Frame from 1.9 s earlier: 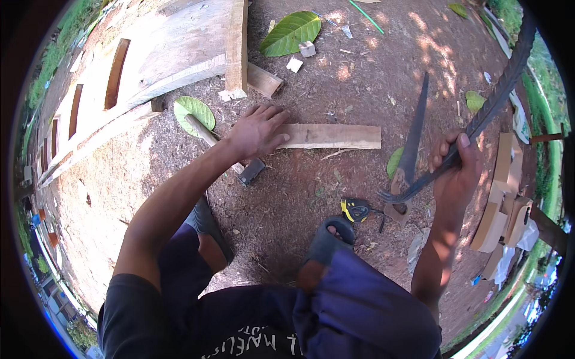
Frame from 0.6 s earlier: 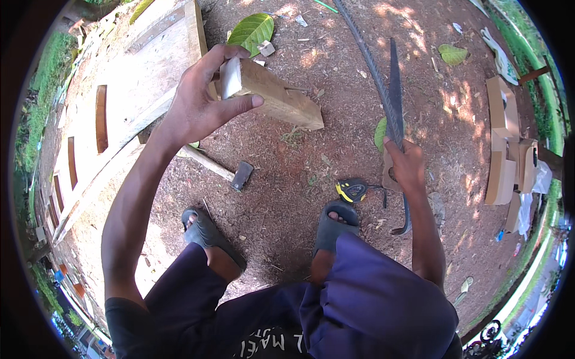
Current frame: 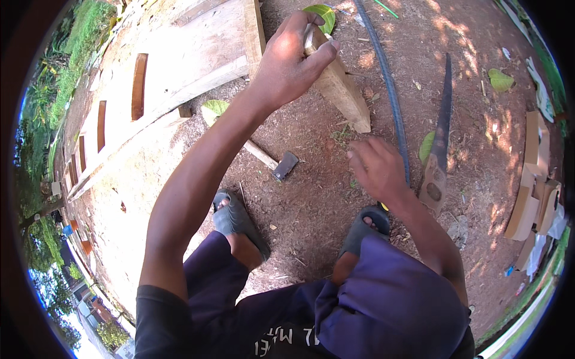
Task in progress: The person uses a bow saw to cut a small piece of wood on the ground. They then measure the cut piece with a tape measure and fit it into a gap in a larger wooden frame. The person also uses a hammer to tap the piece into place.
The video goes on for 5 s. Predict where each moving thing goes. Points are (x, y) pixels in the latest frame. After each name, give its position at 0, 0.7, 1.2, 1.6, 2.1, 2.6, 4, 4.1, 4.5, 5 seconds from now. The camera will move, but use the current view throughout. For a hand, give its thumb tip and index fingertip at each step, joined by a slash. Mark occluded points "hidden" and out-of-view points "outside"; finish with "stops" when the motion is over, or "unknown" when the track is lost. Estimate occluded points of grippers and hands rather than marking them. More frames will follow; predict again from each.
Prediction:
short wooden plank: (340, 88) (375, 96) (385, 88) (398, 101) (399, 116) (396, 122) (295, 125) (299, 125) (306, 127) (312, 125)
ribbed steel crowbar: (391, 90) (391, 90) (391, 90) (391, 90) (391, 90) (391, 90) (391, 90) (391, 90) (391, 90) (394, 78)
wooden-handled hatchet: (263, 156) (326, 161) (349, 200) (515, 142) (505, 121) (531, 142) (328, 171) stops
left hand: (333, 46)/(316, 21) (375, 55)/(350, 33) (372, 15)/(359, 29) (390, 33)/(381, 34) (409, 42)/(394, 49) (399, 56)/(392, 46) (277, 141)/(248, 113) (281, 149)/(253, 116) (278, 153)/(264, 122) (271, 141)/(266, 108)
right hand: (354, 156)/(355, 144) (320, 172)/(315, 165) (364, 205)/(371, 194) (488, 176)/(478, 169) (486, 158)/(475, 151) (508, 168)/(488, 164) (297, 92)/(307, 66) (297, 92)/(306, 65) (321, 85)/(326, 69) (379, 58)/(388, 51)

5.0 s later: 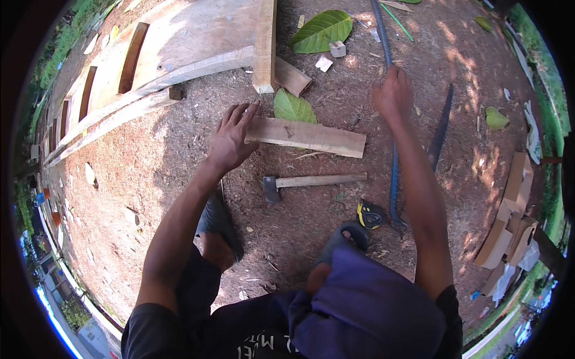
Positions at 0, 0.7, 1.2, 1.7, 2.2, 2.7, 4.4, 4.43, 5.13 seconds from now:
short wooden plank: (305, 136) (300, 137) (289, 136) stops
ribbed steel crowbar: (394, 99) (409, 122) (512, 211) (489, 193) (472, 200) (426, 199) (427, 199) (427, 200) (422, 199)
wooden-handled hatchet: (312, 180) (312, 180) (314, 181) (345, 169) (334, 125) (328, 126) (319, 107) (319, 107) (323, 103)
left hand: (255, 143)/(256, 107) (263, 148)/(265, 111) (311, 196)/(308, 173) (351, 180)/(359, 162) (352, 132)/(351, 106) (353, 173)/(356, 158) (309, 147)/(309, 147) stops
right hand: (380, 75)/(390, 69) (410, 102)/(407, 112) unknown

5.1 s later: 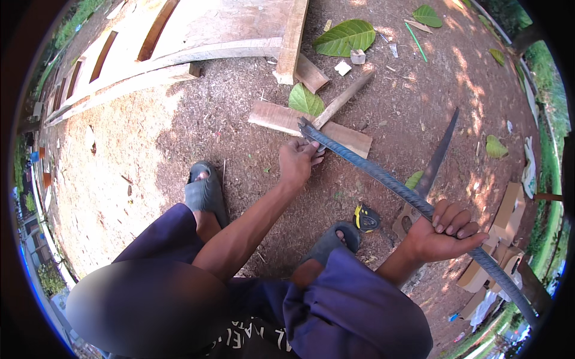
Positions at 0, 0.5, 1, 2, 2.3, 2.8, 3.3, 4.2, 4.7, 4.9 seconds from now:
ribbed steel crowbar: (420, 204) (405, 215) (428, 203) (432, 217) (430, 229) (414, 239) (390, 266) (387, 255) (375, 257) (381, 262)
wooden-handled hatchet: (336, 105) (328, 108) (326, 93) (326, 93) (326, 93) (326, 93) (326, 93) (326, 93) (302, 120) (304, 119)
left hand: (315, 141)/(314, 143) (311, 152)/(299, 153) (285, 101)/(279, 98) (414, 220)/(404, 215) (411, 225)/(402, 221) (396, 231)/(389, 231) (376, 248)/(371, 249) (367, 127)/(356, 117) (336, 104)/(325, 97) (338, 103)/(328, 96)
right hand: (486, 240)/(460, 235) (464, 249)/(443, 242) (475, 214)/(453, 216) (486, 235)/(504, 241) (473, 247)/(500, 259) (451, 270)/(473, 279) (409, 298)/(427, 303) (415, 284)/(436, 294) (412, 292)/(434, 295) (412, 292)/(435, 297)

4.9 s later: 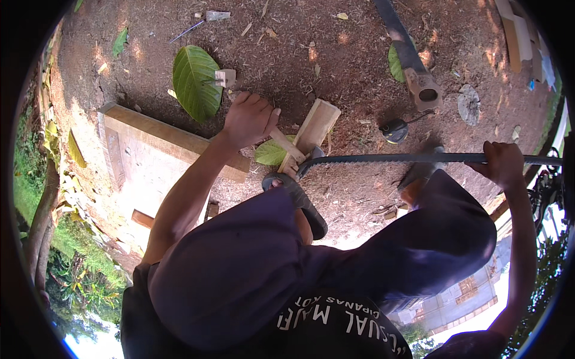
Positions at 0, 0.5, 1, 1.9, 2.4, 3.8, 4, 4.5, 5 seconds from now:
ribbed steel crowbar: (431, 158) (431, 153) (433, 191) (419, 156) (421, 156) (429, 158) (444, 149) (432, 138) (426, 138)
left hand: (275, 110)/(264, 115) (276, 107)/(265, 114) (275, 105)/(265, 112) (236, 146)/(224, 135) (271, 183)/(263, 184) (358, 164)/(353, 157) (356, 158)/(352, 152) (363, 155)/(355, 151) (366, 156)/(359, 152)
right hand: (470, 166)/(492, 159) (466, 163)/(488, 157) (471, 208)/(495, 208) (467, 156)/(482, 156) (476, 145)/(485, 152) (476, 156)/(479, 154) (499, 144)/(507, 142) (527, 121)/(532, 123) (529, 118)/(532, 119)

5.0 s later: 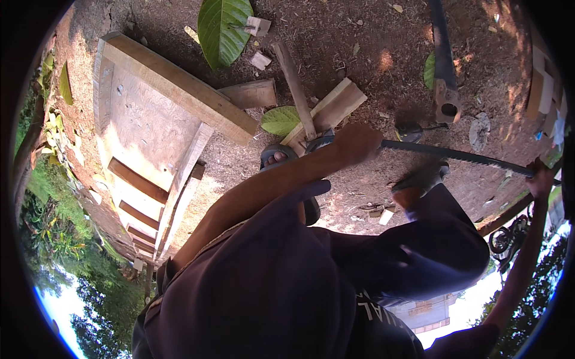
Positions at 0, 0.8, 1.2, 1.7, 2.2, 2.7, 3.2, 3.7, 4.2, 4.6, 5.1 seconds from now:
ribbed steel crowbar: (436, 151) (430, 147) (431, 144) (438, 140) (448, 143) (447, 144) (438, 137) (439, 126) (443, 130) (460, 118) (446, 146)
left hand: (376, 152)/(369, 146) (374, 152)/(368, 147) (374, 147)/(367, 143) (378, 146)/(371, 141) (379, 141)/(370, 133) (374, 141)/(367, 134) (379, 145)/(372, 140) (377, 140)/(369, 136) (378, 132)/(368, 127) (362, 127)/(356, 121) (368, 126)/(362, 120)
right hand: (532, 165)/(535, 168) (527, 159)/(529, 157) (531, 154)/(533, 154) (535, 155)/(538, 154) (531, 154)/(535, 152) (533, 160)/(537, 160) (533, 148)/(537, 147) (529, 123)/(532, 123) (523, 127)/(527, 126) (548, 134)/(555, 137) (532, 192)/(536, 203)

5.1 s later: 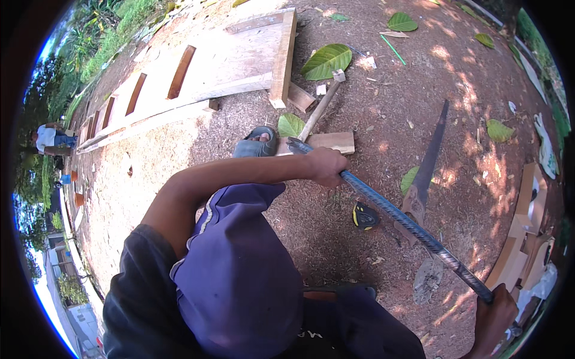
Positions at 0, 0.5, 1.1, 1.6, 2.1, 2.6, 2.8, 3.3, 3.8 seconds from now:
short wooden plank: (316, 144) (316, 144) (316, 144) (316, 144) (295, 150) (320, 143) (312, 152) (283, 168) (283, 168)
ribbed steel crowbar: (395, 213) (396, 169) (213, 190) (262, 192) (188, 119) (170, 116) (194, 113) (224, 160) (235, 179)
wooden-handled hatchet: (317, 114) (317, 114) (317, 114) (317, 114) (317, 114) (317, 114) (317, 114) (304, 191) (372, 155)
left hand: (335, 182)/(333, 177) (347, 154)/(347, 143) (160, 160)/(186, 154) (245, 158)/(249, 177) (189, 70)/(190, 98) (175, 84)/(176, 107) (208, 101)/(204, 119) (227, 174)/(218, 187) (235, 191)/(228, 204)
right hand: (488, 297)/(495, 302) (472, 269)/(486, 266) (297, 247)/(309, 242) (343, 259)/(355, 254) (330, 160)/(336, 136) (339, 188)/(355, 173) (323, 199)/(347, 187) (299, 195)/(315, 190) (351, 165)/(362, 165)

